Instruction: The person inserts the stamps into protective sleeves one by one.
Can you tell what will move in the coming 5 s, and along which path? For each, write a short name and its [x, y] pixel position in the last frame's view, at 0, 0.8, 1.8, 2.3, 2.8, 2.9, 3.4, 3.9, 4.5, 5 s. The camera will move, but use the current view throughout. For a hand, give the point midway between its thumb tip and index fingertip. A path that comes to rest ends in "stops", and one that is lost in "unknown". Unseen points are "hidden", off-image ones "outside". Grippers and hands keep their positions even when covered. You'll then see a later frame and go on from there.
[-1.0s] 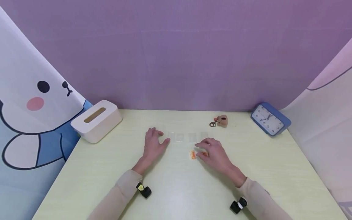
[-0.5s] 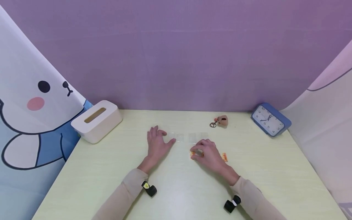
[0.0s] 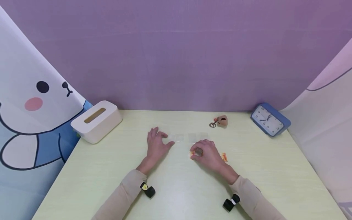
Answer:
orange postage stamp: [192, 154] [191, 157] [191, 150] [193, 145] [189, 144] [189, 144] [189, 143] [188, 146] stops
clear plastic sleeve: [171, 137] [171, 139] [174, 143] [176, 143] [178, 147] [178, 147] [179, 148] [181, 148] stops
left hand: [169, 140] [168, 140] [171, 142] [175, 145] [177, 145] stops
right hand: [190, 155] [190, 153] [194, 147] [196, 144] [192, 143] [192, 143] [193, 143] [191, 145] stops

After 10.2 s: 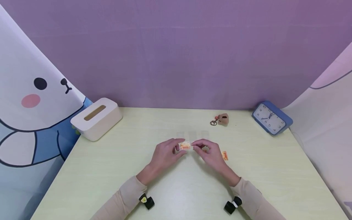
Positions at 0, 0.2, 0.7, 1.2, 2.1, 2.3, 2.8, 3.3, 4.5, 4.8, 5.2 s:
orange postage stamp: [185, 146] [185, 146] [186, 147] [189, 152] [180, 147] [176, 144] [168, 138] [166, 136] stops
clear plastic sleeve: [184, 146] [184, 146] [186, 147] [189, 152] [180, 147] [176, 144] [168, 138] stops
left hand: [184, 147] [184, 147] [186, 149] [185, 151] [176, 146] [171, 144] [164, 139] [163, 137] [161, 134] [163, 134] [166, 134]
right hand: [192, 146] [193, 145] [192, 145] [193, 143] [199, 143] [202, 145] [204, 148] [202, 153] stops

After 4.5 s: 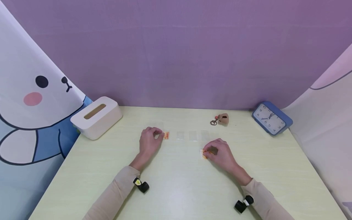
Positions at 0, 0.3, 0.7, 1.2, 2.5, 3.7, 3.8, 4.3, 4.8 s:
orange postage stamp: [204, 154] [203, 154] [202, 153] [202, 151] [202, 150] [201, 149] [201, 149] [199, 149] [195, 147]
clear plastic sleeve: [180, 135] [180, 135] [180, 135] [180, 135] [180, 136] [180, 142] [180, 142] [182, 146] [184, 148]
left hand: [161, 134] [163, 133] [166, 134] [174, 134] [178, 137] [177, 140] [177, 143] [180, 147] [181, 148]
right hand: [203, 153] [202, 151] [203, 151] [204, 149] [205, 148] [204, 147] [204, 147] [202, 147] [199, 146]

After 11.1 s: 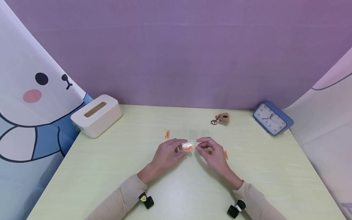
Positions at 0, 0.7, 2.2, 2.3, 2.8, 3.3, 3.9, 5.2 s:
orange postage stamp: [188, 147] [190, 152] [178, 137] [178, 136] [177, 135] [177, 135] [177, 135] hidden
clear plastic sleeve: [188, 147] [190, 152] [178, 137] [178, 136] [177, 135] [177, 135] [177, 135] hidden
clear plastic sleeve: [194, 134] [194, 134] [194, 134] [194, 134] [194, 134] [194, 134] [194, 134] [190, 142]
left hand: [186, 148] [187, 151] [173, 139] [173, 138] [172, 135] [173, 135] [180, 136] [187, 142]
right hand: [195, 146] [194, 146] [211, 150] [211, 151] [211, 154] stops

